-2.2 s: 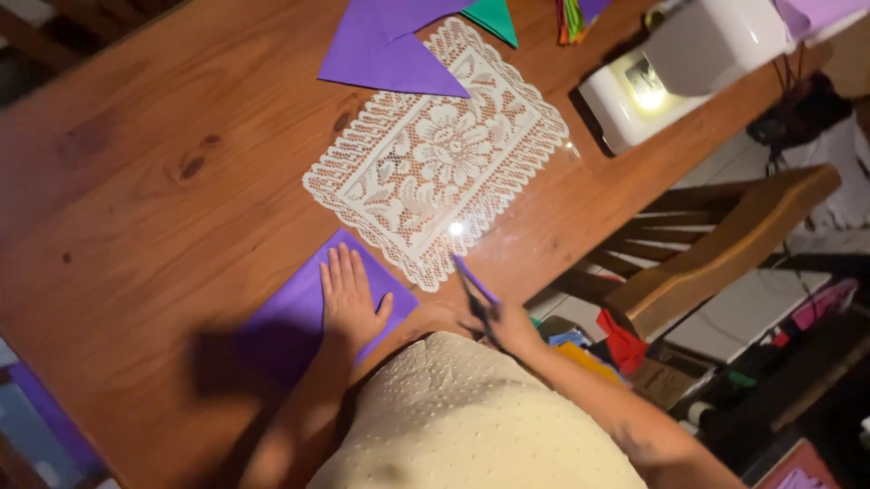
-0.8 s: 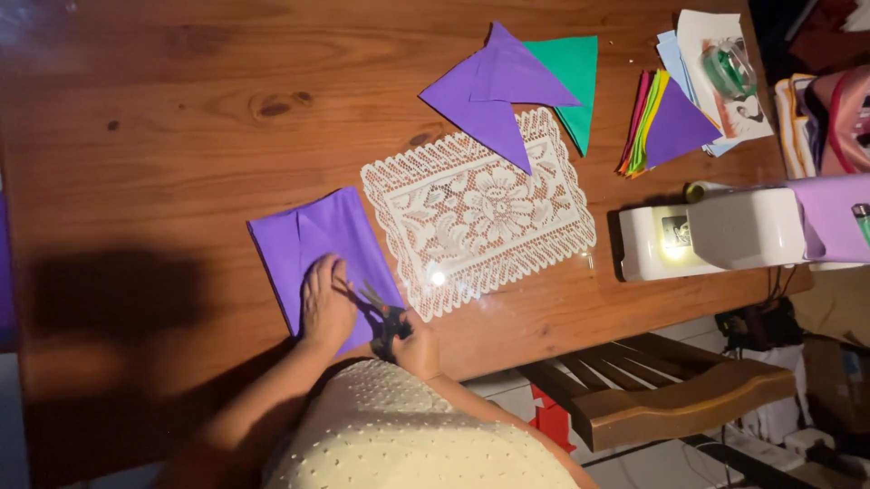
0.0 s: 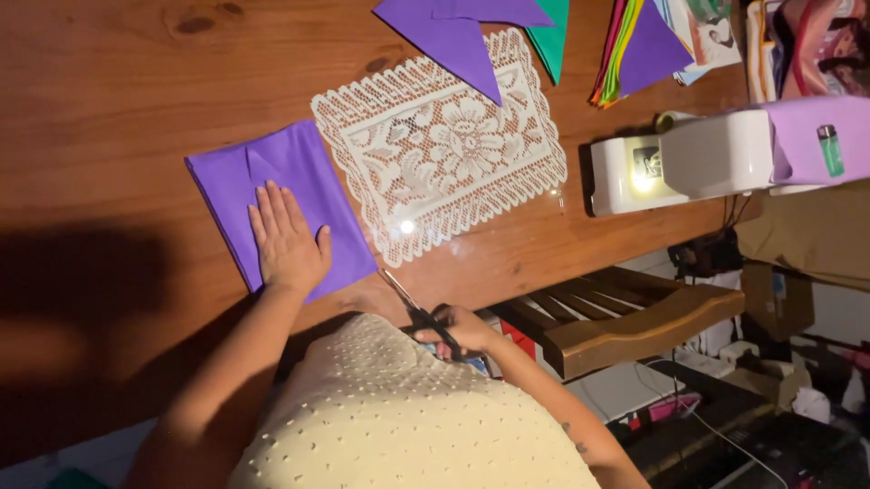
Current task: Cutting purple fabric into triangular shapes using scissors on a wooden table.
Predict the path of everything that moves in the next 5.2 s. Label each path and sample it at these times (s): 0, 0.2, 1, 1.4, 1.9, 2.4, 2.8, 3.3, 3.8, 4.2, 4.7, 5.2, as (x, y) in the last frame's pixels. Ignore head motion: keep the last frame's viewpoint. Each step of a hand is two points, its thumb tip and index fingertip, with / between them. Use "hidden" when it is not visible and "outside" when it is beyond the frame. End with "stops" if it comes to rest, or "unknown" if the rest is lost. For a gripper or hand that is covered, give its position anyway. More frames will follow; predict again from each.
black and red scissors: (419, 316) (408, 307) (407, 300) (407, 305) (399, 296) (399, 293) (411, 302) (398, 296) (395, 296) (396, 291) (387, 280) (379, 273)
right hand: (417, 338)/(431, 339) (403, 328)/(420, 333) (400, 323)/(419, 326) (402, 326)/(420, 331) (390, 319)/(413, 321) (389, 316)/(410, 322) (407, 325)/(424, 330) (393, 322)/(412, 327) (390, 315)/(409, 321) (385, 316)/(406, 319) (382, 302)/(399, 304) (379, 294)/(391, 295)

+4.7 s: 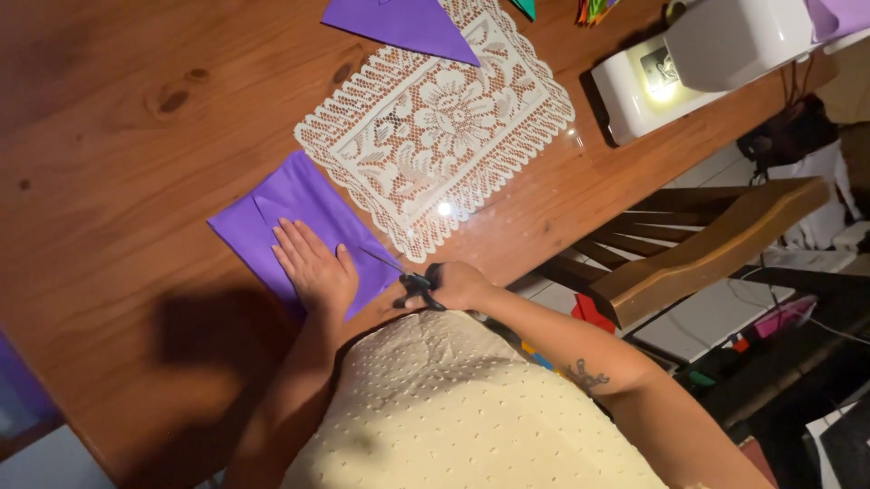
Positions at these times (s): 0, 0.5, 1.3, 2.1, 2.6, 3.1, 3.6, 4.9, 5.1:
black and red scissors: (409, 278) (399, 274) (375, 263) (357, 255) (340, 244) (329, 235) (316, 225) (413, 211) (368, 239)
large folded purple fabric: (302, 235) (302, 236) (300, 238) (300, 236) (299, 236) (297, 233) (298, 234) (312, 253) (312, 257)
left hand: (341, 248)/(299, 222) (343, 247)/(298, 223) (337, 250)/(298, 223) (337, 251)/(298, 223) (336, 254)/(298, 223) (334, 253)/(300, 222) (337, 258)/(297, 222) (342, 287)/(358, 242) (326, 291)/(360, 260)
right hand: (409, 301)/(429, 297) (403, 295)/(419, 291) (385, 284)/(395, 294) (363, 274)/(376, 289) (349, 264)/(362, 277) (338, 257)/(351, 265) (324, 248)/(341, 257) (408, 223)/(419, 227) (389, 247)/(378, 223)

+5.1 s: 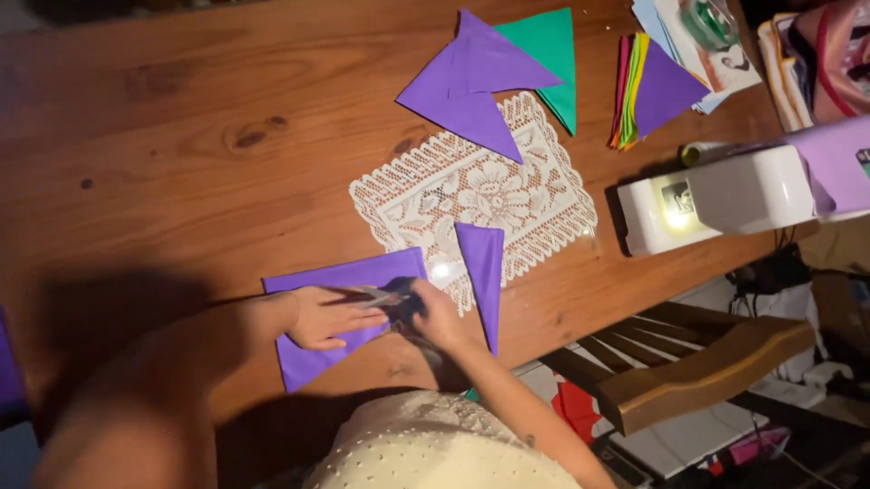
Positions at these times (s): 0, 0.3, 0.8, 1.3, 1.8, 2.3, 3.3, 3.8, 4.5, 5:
black and red scissors: (391, 299) (382, 294) (392, 310) (472, 379) (446, 359) (449, 363) (429, 350) (419, 344) (400, 331) (388, 324)
left hand: (343, 344)/(382, 319) (336, 335)/(357, 316) (343, 308)/(310, 287) (353, 310)/(313, 285) (354, 311)/(314, 284) (354, 313)/(315, 284) (353, 316)/(317, 285) stops
right hand: (410, 311)/(405, 286) (404, 315)/(404, 297) (393, 337)/(400, 324) (467, 397)/(479, 405) (447, 378)/(466, 383) (444, 384)/(465, 387) (440, 376)/(447, 385) (425, 371)/(434, 375) (412, 357)/(417, 367) (401, 349)/(408, 361)

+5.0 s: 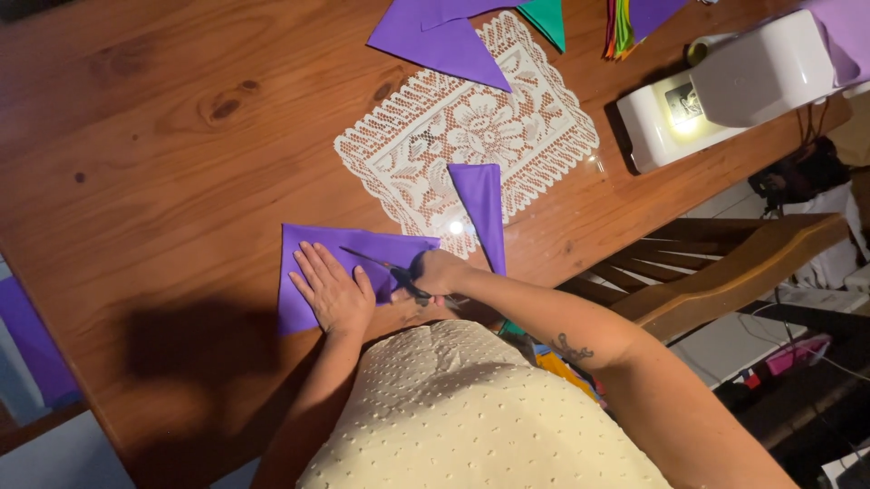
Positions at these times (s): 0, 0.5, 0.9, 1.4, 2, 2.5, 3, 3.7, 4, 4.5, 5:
black and red scissors: (397, 272) (386, 268) (373, 264) (360, 259) (340, 250) (342, 235) (485, 211) (550, 202) (560, 203) stops
large folded purple fabric: (343, 272) (339, 274) (336, 276) (331, 277) (326, 277) (316, 284) (312, 270) (288, 241) (287, 240) (286, 256) (286, 256)
purple fabric triangle: (481, 205) (481, 205) (481, 205) (481, 205) (481, 205) (481, 205) (481, 205) (481, 205) (481, 205) (505, 180) (427, 243)
left hand: (356, 270)/(317, 245) (354, 271)/(316, 246) (356, 272)/(316, 246) (356, 269)/(317, 247) (355, 281)/(317, 248) (354, 273)/(318, 247) (342, 270)/(320, 236) (334, 273)/(318, 250) (332, 260)/(320, 249) (420, 263)/(392, 229) (478, 288)/(398, 213)
right hand: (413, 294)/(422, 305) (398, 290)/(411, 290) (380, 285)/(393, 278) (373, 275)/(389, 270) (350, 276)/(368, 271) (347, 256)/(354, 263) (496, 233)/(501, 221) (557, 225)/(572, 215) (524, 224)/(546, 210) (518, 224)/(524, 214) (481, 308)/(503, 244)

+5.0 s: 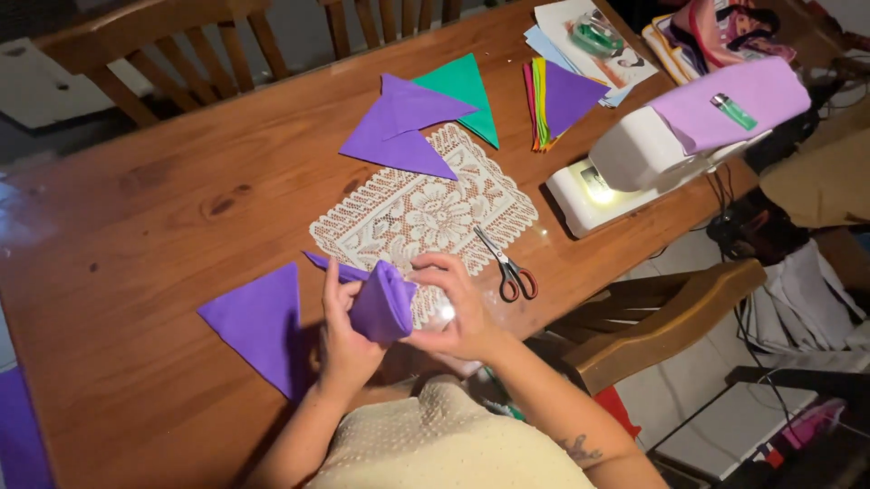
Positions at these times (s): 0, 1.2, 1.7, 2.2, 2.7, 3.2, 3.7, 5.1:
purple fabric triangle: (382, 304) (380, 342) (379, 349) (332, 307) (266, 280) (258, 326) (242, 306) (257, 301)
purple fabric triangle: (340, 269) (340, 269) (340, 269) (340, 269) (340, 269) (340, 269) (311, 265) (424, 283)
left hand: (407, 328)/(327, 262) (402, 376)/(381, 331) (362, 380)/(369, 376) (317, 350)/(314, 350) (310, 379)/(321, 368) (250, 417)/(253, 411) (280, 351)/(268, 326) (391, 295)/(373, 266)
right hand: (395, 336)/(408, 279) (392, 368)/(362, 343) (403, 366)/(396, 358) (403, 284)/(396, 263) (294, 280)/(299, 278) (273, 315)/(282, 314) (343, 272)/(342, 256) (461, 278)/(458, 271)

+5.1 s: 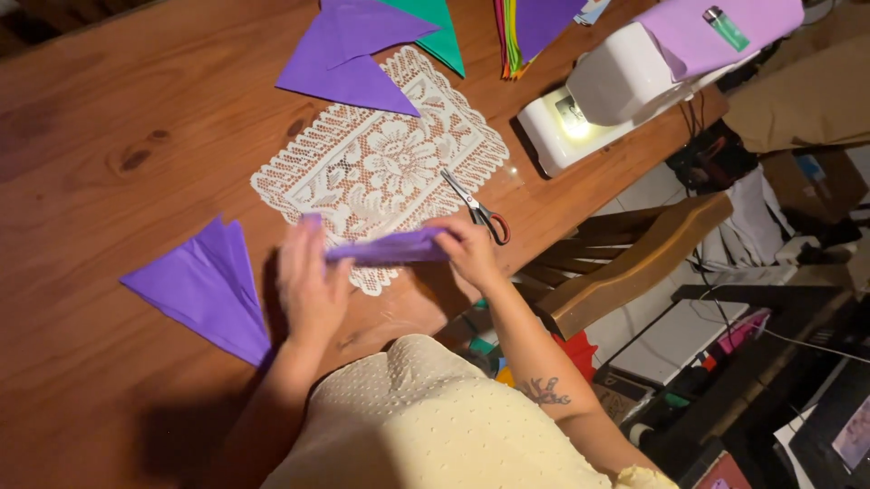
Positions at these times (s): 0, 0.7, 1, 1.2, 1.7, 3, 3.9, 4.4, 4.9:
purple fabric triangle: (390, 249) (430, 256) (420, 297) (426, 349) (417, 290) (479, 369) (479, 410) (450, 418) (451, 376)
purple fabric triangle: hidden (248, 255) (205, 298) stops
left hand: (353, 261)/(329, 229) (250, 251)/(248, 256) (384, 293)/(361, 233) (402, 297)/(389, 249) (372, 322)/(373, 301) (377, 303)/(383, 336) (372, 332)/(382, 285) (387, 333)/(394, 324) (336, 351)/(350, 351)
right hand: (430, 233)/(427, 226) (437, 213)/(447, 190) (415, 230)/(430, 192) (411, 233)/(421, 197) (427, 279)/(445, 255) (401, 301)/(413, 246) (405, 342)/(409, 330) (411, 324)/(405, 323) (426, 267)/(417, 243)

